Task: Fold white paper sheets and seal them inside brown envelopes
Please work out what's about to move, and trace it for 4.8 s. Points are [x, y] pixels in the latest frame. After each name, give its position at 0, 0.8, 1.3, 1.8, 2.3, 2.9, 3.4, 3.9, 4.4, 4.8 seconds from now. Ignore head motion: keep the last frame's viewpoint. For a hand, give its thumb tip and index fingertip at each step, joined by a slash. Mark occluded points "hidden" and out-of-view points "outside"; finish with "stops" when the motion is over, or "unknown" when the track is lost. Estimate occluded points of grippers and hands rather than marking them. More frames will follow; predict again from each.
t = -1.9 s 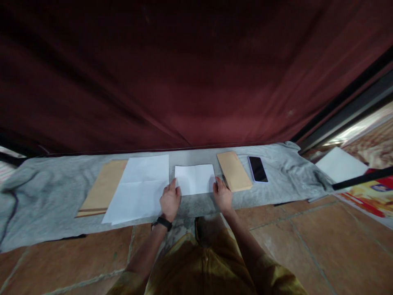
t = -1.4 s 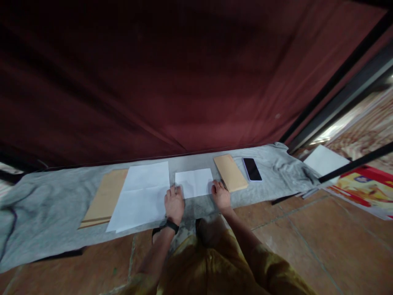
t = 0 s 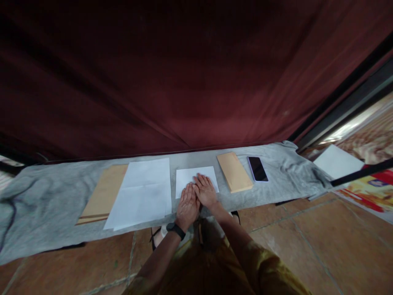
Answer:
folded white paper sheet: [196, 181] [196, 181] [196, 181] [196, 181] [196, 181] [196, 181] [196, 181] [197, 181] [193, 171] [197, 183]
left hand: [195, 201]/[195, 187] [201, 186]/[199, 173] [195, 181]/[189, 172] [189, 187]/[184, 178] [201, 204]/[200, 191] [201, 205]/[196, 191] [194, 206]/[187, 193] [183, 190]/[180, 187] [180, 179]/[181, 176] [191, 187]/[190, 185]
right hand: [195, 187]/[194, 178] [205, 188]/[205, 177] [204, 187]/[205, 177] [205, 187]/[206, 177] [204, 186]/[204, 177] [204, 190]/[203, 180] [207, 195]/[207, 184] [197, 200]/[195, 188] [204, 180]/[199, 174] [194, 197]/[194, 186]

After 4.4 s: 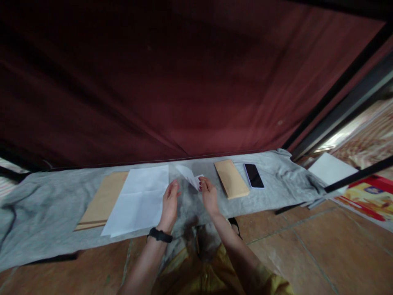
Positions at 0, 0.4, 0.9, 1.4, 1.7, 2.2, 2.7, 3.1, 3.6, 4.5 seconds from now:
folded white paper sheet: [191, 177] [195, 189] [197, 175] [197, 183] stops
left hand: [178, 184]/[179, 182] [188, 193]/[188, 191] [182, 191]/[184, 191] [187, 190]/[183, 186] [185, 190]/[182, 182] [183, 193]/[177, 184] [204, 189]/[202, 181] [202, 187]/[200, 178] [200, 190]/[199, 180] [204, 215]/[202, 199]
right hand: [201, 185]/[197, 180] [192, 203]/[192, 192] [202, 185]/[197, 181] [209, 189]/[209, 190] [212, 195]/[210, 199] [199, 197]/[193, 190] [200, 199]/[196, 191] [200, 206]/[196, 197] [204, 206]/[197, 201] [197, 194]/[193, 189]

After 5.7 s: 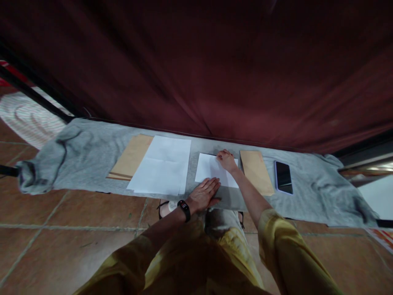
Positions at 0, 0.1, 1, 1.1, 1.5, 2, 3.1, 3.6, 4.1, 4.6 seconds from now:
left hand: [219, 201]/[221, 185] [220, 200]/[221, 185] [219, 197]/[220, 184] [219, 197]/[220, 184] [218, 196]/[219, 185] [216, 192]/[217, 182] [215, 169]/[217, 159] [212, 179]/[215, 170] [213, 189]/[214, 177] [210, 190]/[208, 176]
right hand: [219, 158]/[217, 159] [219, 157]/[217, 158] [217, 168]/[213, 161] [218, 166]/[214, 160] [217, 175]/[213, 168] [219, 180]/[215, 171] [218, 180]/[216, 170] [218, 179]/[216, 171] [219, 179]/[217, 170] [217, 176]/[216, 168]

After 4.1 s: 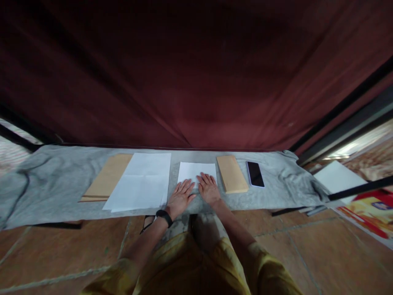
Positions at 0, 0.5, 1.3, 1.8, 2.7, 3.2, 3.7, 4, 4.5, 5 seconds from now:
left hand: [195, 195]/[195, 185] [192, 197]/[189, 184] [193, 198]/[193, 186] [193, 198]/[190, 184] [199, 185]/[201, 177] [200, 179]/[201, 171] [196, 190]/[197, 180] [193, 198]/[192, 186] [195, 200]/[196, 188] [195, 200]/[197, 188]
right hand: [200, 185]/[198, 177] [198, 183]/[196, 176] [199, 182]/[198, 175] [206, 187]/[210, 177] [206, 187]/[210, 178] [206, 187]/[210, 178] [206, 187]/[210, 178] [207, 187]/[210, 178] [209, 186]/[213, 177] [212, 179]/[213, 173]

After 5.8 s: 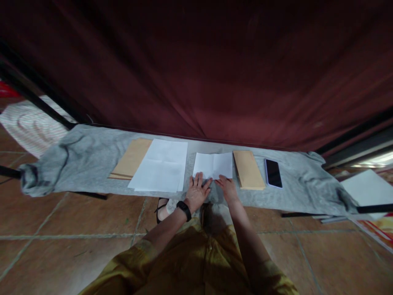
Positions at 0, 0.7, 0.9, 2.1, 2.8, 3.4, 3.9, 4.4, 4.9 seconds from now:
folded white paper sheet: [213, 166] [225, 153] [209, 165] [208, 172] [210, 171] [210, 173] [210, 173] [210, 171] [211, 166]
left hand: [209, 190]/[211, 179] [206, 190]/[206, 178] [195, 186]/[198, 173] [214, 175]/[216, 168] [191, 176]/[200, 170] [192, 187]/[204, 180] [191, 187]/[202, 178] [193, 183]/[202, 172] [197, 174]/[200, 172]
right hand: [220, 176]/[221, 177] [227, 165]/[225, 163] [221, 181]/[215, 170] [220, 190]/[216, 178] [227, 187]/[218, 178] [228, 189]/[220, 178] [228, 187]/[220, 179] [227, 184]/[221, 177] [225, 178]/[222, 176]

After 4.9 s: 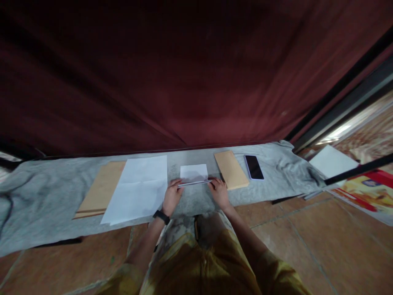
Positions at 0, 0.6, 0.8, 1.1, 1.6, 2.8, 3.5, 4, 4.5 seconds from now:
left hand: [182, 187]/[185, 185] [184, 182]/[182, 187] [185, 182]/[182, 187] [185, 182]/[182, 187] [185, 182]/[182, 185] [196, 195]/[196, 182] [189, 191]/[187, 179] [198, 178]/[197, 169] [189, 180]/[186, 170]
right hand: [210, 184]/[207, 182] [208, 180]/[208, 181] [208, 180]/[209, 181] [208, 180]/[209, 181] [208, 181]/[208, 174] [193, 181]/[192, 176] [202, 180]/[204, 171] stops

